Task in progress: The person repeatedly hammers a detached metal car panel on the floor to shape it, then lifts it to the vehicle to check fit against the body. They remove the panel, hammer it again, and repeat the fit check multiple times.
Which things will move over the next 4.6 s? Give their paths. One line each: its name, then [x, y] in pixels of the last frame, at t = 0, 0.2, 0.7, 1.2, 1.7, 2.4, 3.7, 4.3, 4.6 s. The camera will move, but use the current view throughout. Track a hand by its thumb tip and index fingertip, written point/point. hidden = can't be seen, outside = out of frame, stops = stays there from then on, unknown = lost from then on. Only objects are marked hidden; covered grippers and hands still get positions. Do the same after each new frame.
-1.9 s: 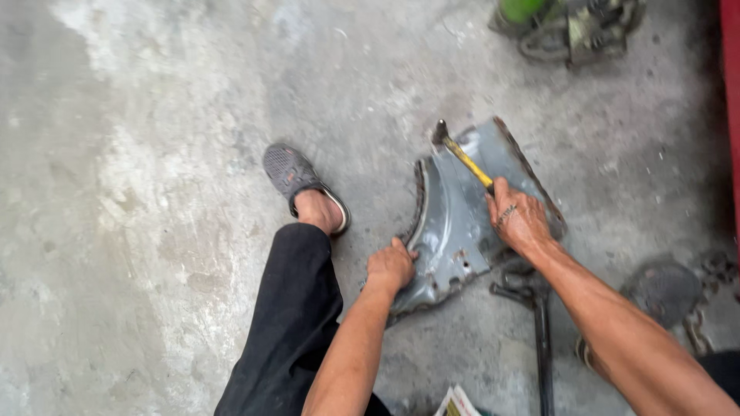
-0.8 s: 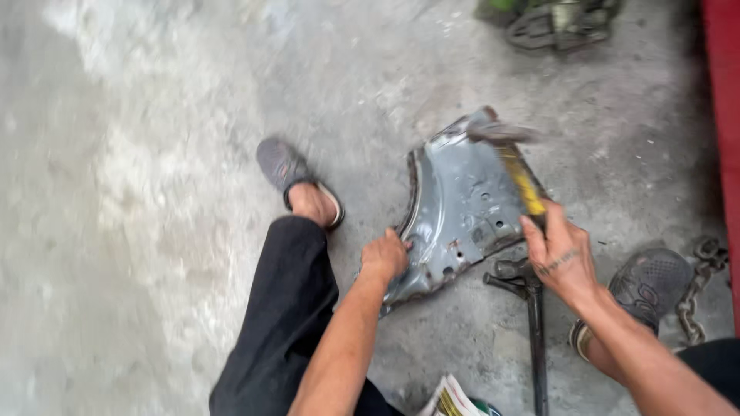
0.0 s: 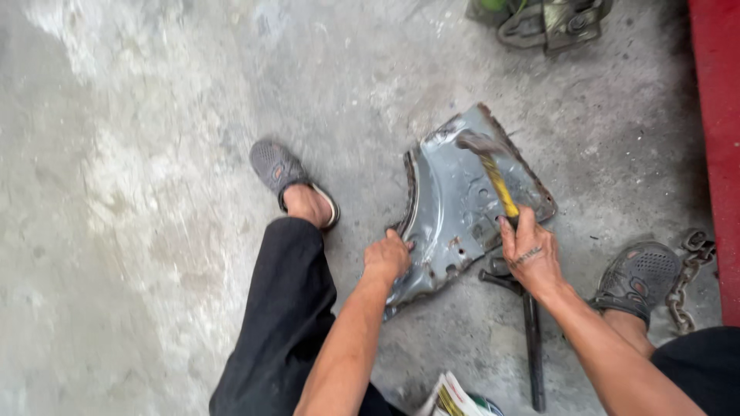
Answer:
curved gray metal car panel: [458, 206] [459, 208] [458, 209] [457, 211] [461, 210] [459, 214] [449, 307] outside hidden
yellow-handled hammer: [498, 184] [481, 182] [490, 178] [474, 187] [475, 163] [489, 180] outside outside hidden
left hand: [414, 241]/[392, 240] [416, 241]/[393, 239] [415, 242]/[394, 240] [418, 245]/[395, 241] [419, 247]/[396, 245] [416, 244]/[394, 244] [536, 394]/[509, 367] [657, 286]/[640, 183] unknown
right hand: [500, 213]/[516, 200] [484, 212]/[500, 212] [492, 213]/[503, 204] [479, 220]/[495, 218] [481, 190]/[499, 186] [494, 201]/[510, 196] [492, 306]/[485, 241] unknown

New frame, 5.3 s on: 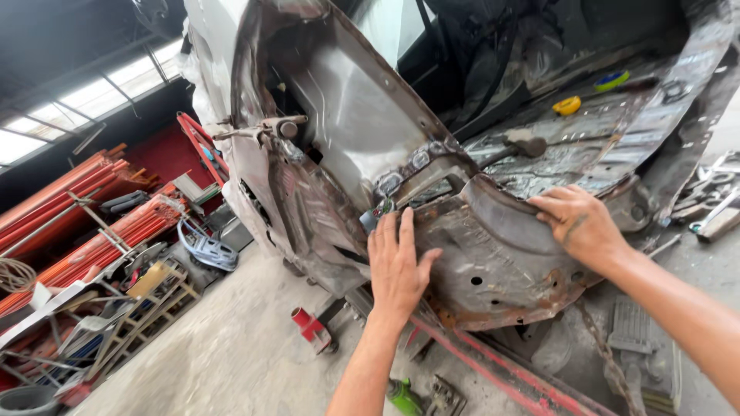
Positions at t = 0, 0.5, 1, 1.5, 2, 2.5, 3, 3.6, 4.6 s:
left hand: [435, 249]/[405, 210] [438, 236]/[408, 201] [436, 236]/[403, 201] [421, 239]/[399, 203] [415, 239]/[396, 206] [387, 229]/[392, 213] [399, 231]/[392, 220] [407, 241]/[393, 224] [404, 239]/[389, 219]
right hand: [538, 214]/[532, 198] [558, 226]/[567, 196] [545, 292]/[604, 274] [539, 294]/[574, 273] [534, 299]/[567, 270] [540, 308]/[558, 276] [543, 311]/[553, 277] [544, 315]/[561, 278] [542, 315]/[556, 283]

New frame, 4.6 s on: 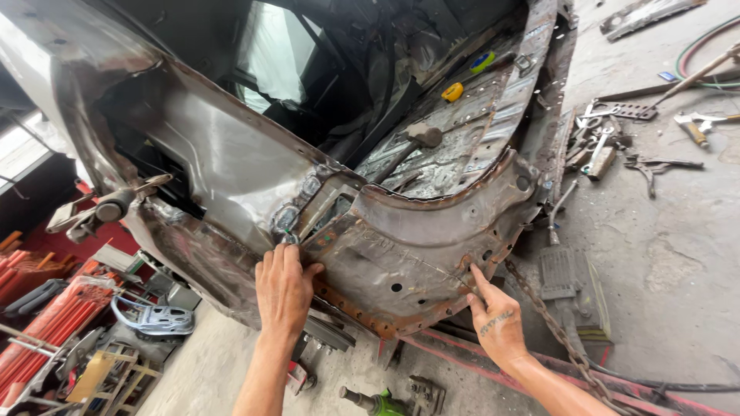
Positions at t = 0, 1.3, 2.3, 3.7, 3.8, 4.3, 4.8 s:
left hand: [320, 267]/[299, 252] [314, 259]/[299, 258] [365, 247]/[319, 214] [365, 248]/[314, 222] [366, 248]/[315, 222] [367, 247]/[318, 220] [371, 245]/[321, 219]
right hand: [471, 297]/[475, 263] [471, 290]/[469, 266] [465, 299]/[462, 270] [465, 298]/[498, 267] [464, 298]/[488, 265] [470, 288]/[477, 264] [468, 283]/[469, 282]

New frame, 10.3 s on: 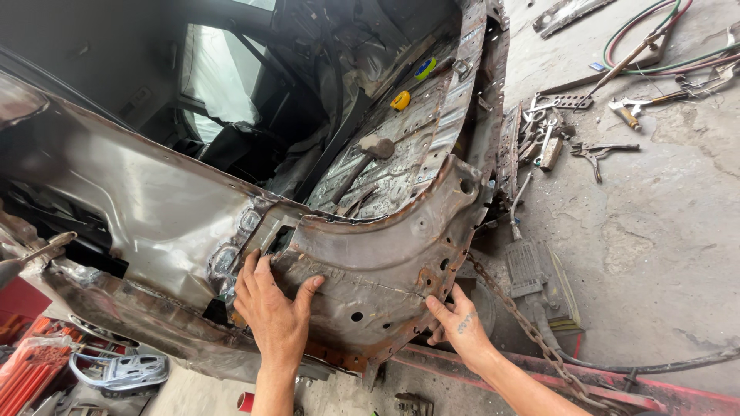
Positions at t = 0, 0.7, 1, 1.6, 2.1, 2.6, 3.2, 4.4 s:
curved gray metal car panel: [376, 275] [392, 269] stops
left hand: [322, 278]/[266, 255] [317, 268]/[260, 245] [312, 254]/[264, 244] [311, 246]/[270, 231] [316, 244]/[290, 227] [317, 249]/[285, 232] [293, 284]/[248, 269] [284, 287]/[245, 273]
right hand: [429, 298]/[434, 284] [437, 292]/[437, 292] [437, 294]/[439, 291] [433, 294]/[461, 271] [442, 293]/[472, 269] [439, 296]/[467, 271] [433, 296]/[465, 268] [435, 299]/[459, 270]

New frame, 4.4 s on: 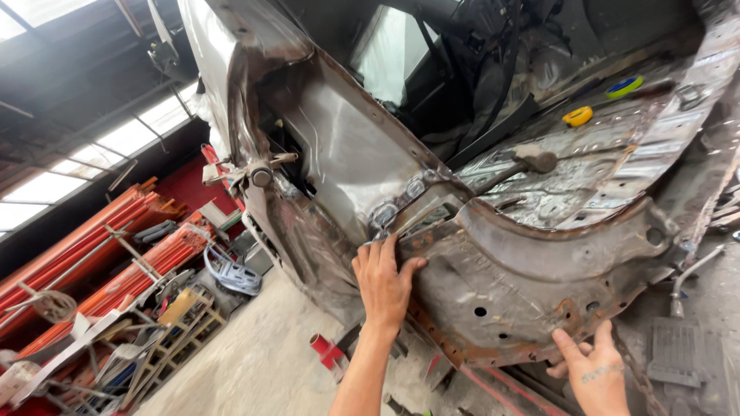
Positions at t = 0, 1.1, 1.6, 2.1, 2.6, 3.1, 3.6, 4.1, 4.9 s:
curved gray metal car panel: [524, 283] [507, 279] [500, 278] stops
left hand: [421, 258]/[393, 233] [423, 271]/[390, 232] [422, 272]/[388, 232] [466, 269]/[423, 214] stops
right hand: [557, 333]/[596, 316] [549, 326]/[602, 316] [546, 334]/[596, 321] [554, 332]/[594, 314] [640, 269]/[634, 267] [651, 273]/[629, 268] [648, 276]/[620, 275] stops

